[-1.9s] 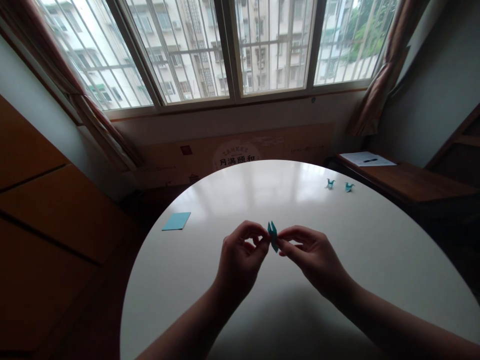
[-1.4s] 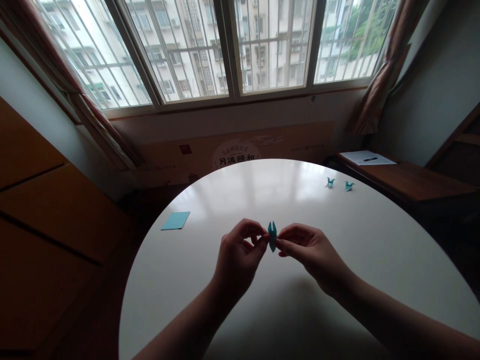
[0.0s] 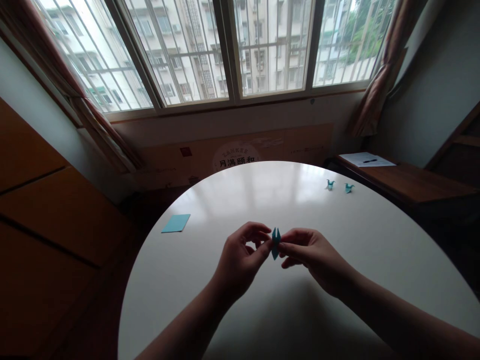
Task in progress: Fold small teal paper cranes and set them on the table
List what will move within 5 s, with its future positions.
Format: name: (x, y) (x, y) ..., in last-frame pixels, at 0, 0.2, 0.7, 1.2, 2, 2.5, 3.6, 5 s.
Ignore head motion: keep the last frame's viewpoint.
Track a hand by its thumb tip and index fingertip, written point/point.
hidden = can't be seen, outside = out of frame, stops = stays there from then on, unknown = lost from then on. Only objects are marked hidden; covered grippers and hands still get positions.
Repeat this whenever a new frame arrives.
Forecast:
folded teal paper crane: (275, 242) (277, 241) (276, 246) (277, 247) (275, 257) (277, 259) (275, 260) (278, 247)
left hand: (275, 242)/(272, 236) (279, 243)/(279, 244) (278, 245)/(280, 247) (278, 243)/(279, 245) (278, 241)/(276, 247) (281, 251)/(279, 254) (278, 251)/(274, 256) (279, 250)/(279, 249)
right hand: (277, 248)/(274, 243) (277, 247)/(275, 244) (275, 250)/(275, 249) (272, 253)/(274, 249) (270, 261)/(271, 261) (270, 262)/(276, 265) (270, 260)/(274, 265) (279, 244)/(278, 251)

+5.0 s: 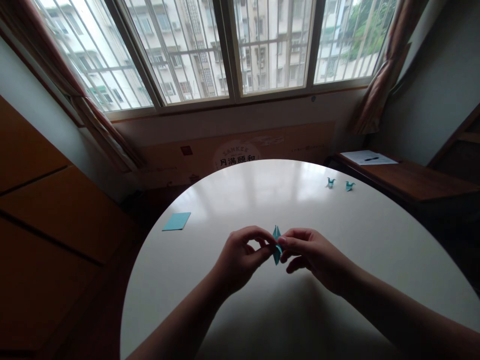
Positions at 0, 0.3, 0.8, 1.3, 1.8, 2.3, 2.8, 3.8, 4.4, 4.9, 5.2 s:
folded teal paper crane: (277, 245) (274, 241) (273, 240) (274, 242) (275, 240) (274, 238) (276, 235) stops
left hand: (277, 248)/(278, 246) (277, 240)/(273, 242) (276, 240)/(269, 238) (278, 240)/(273, 234) (279, 241)/(276, 243) (279, 239)/(273, 240) (278, 239)/(275, 239) (277, 239)/(268, 236) (276, 239)/(274, 242) stops
right hand: (278, 241)/(277, 249) (275, 242)/(274, 246) (272, 249)/(268, 243) (274, 248)/(269, 242) (272, 247)/(266, 241) (271, 245)/(268, 241) (273, 244)/(270, 239) (275, 242)/(268, 239) (274, 243)/(276, 240) (276, 244)/(270, 236) (275, 246)/(271, 235)

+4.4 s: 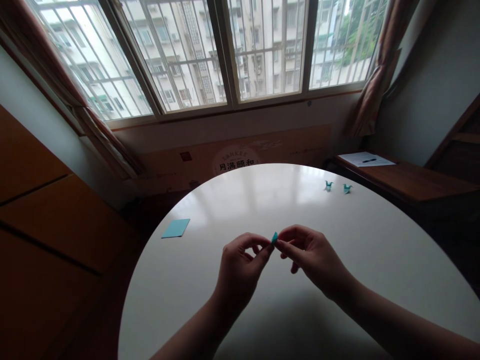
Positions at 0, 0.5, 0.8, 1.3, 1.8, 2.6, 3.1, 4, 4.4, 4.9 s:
left hand: (275, 245)/(273, 248) (273, 245)/(273, 244) (273, 246)/(274, 245) (269, 247)/(274, 247) (271, 247)/(263, 253) (279, 248)/(277, 242) (279, 248)/(266, 242) (275, 248)/(274, 250) (274, 249)/(275, 254) (274, 250)/(272, 238)
right hand: (273, 249)/(275, 246) (274, 250)/(269, 242) (274, 252)/(270, 241) (271, 255)/(271, 248) (273, 259)/(276, 250) (273, 251)/(285, 240) (273, 254)/(281, 242) (275, 251)/(290, 243) (277, 245)/(280, 245) (277, 253)/(284, 241)

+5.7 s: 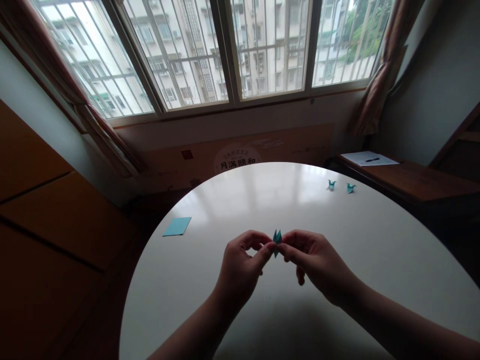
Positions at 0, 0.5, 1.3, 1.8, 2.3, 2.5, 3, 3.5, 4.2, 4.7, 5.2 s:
folded teal paper crane: (277, 242) (276, 237) (278, 241) (279, 246) (280, 251) (280, 246) (276, 244) (277, 244) (279, 248) (280, 255) (280, 257)
left hand: (276, 245)/(273, 247) (277, 243)/(278, 241) (277, 247)/(279, 246) (279, 248)/(279, 255) (278, 252)/(280, 260) (277, 249)/(272, 243) (277, 243)/(277, 250) (279, 249)/(279, 251) (277, 244)/(277, 242) (278, 248)/(277, 246) (273, 262)/(278, 258)
right hand: (276, 251)/(273, 248) (276, 248)/(272, 244) (277, 252)/(288, 249) (278, 254)/(283, 248) (277, 253)/(282, 247) (279, 252)/(285, 242) (276, 251)/(275, 242) (276, 249)/(274, 250) (277, 256)/(280, 260) (276, 254)/(277, 259) (275, 257)/(280, 265)

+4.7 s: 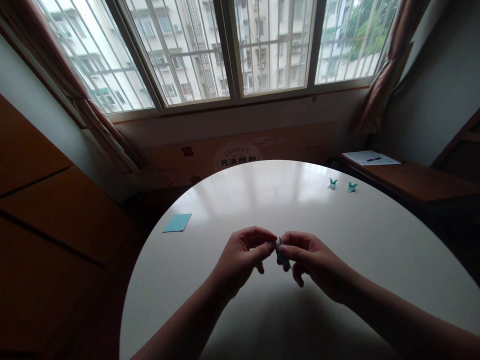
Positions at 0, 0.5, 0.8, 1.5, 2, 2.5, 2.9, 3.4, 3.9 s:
left hand: (279, 245)/(277, 243) (274, 259)/(278, 255) (279, 255)/(278, 256) (273, 264)/(278, 261) (274, 255)/(279, 258) (276, 253)/(283, 257) (274, 251)/(281, 252) (275, 258)/(276, 254) (271, 261)/(279, 259)
right hand: (277, 251)/(277, 256) (276, 254)/(281, 262) (280, 255)/(284, 262) (277, 258)/(282, 267) (279, 258)/(278, 259) (282, 253)/(282, 254) (280, 258)/(279, 255) (278, 267)/(274, 258) (279, 263)/(274, 259)

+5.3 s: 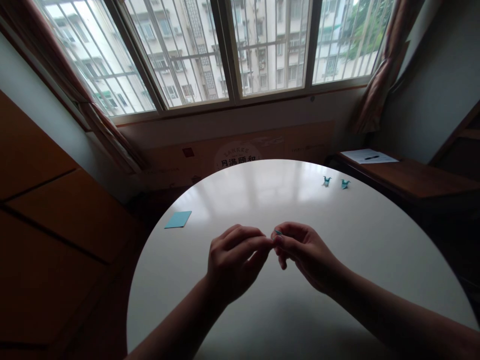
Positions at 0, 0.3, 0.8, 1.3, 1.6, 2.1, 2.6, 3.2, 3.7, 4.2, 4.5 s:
folded teal paper crane: (277, 235) (281, 230) (270, 232) (266, 234) (270, 245) (271, 239) (270, 243) (268, 240) (270, 243) stops
left hand: (269, 244)/(274, 246) (266, 234)/(270, 234) (267, 233)/(266, 237) (267, 234)/(265, 240) (268, 236)/(267, 241) (267, 239)/(266, 239) (269, 241)/(266, 244) (264, 246)/(265, 244) (269, 244)/(266, 245) (262, 250)/(265, 251) (262, 246)/(265, 251)
right hand: (272, 240)/(273, 243) (275, 234)/(275, 239) (268, 237)/(269, 231) (266, 241)/(266, 243) (269, 236)/(269, 244) (272, 238)/(278, 236) (269, 243)/(274, 239) (267, 251)/(275, 238) (272, 249)/(278, 241) (267, 254)/(269, 253) (267, 251)/(268, 251)

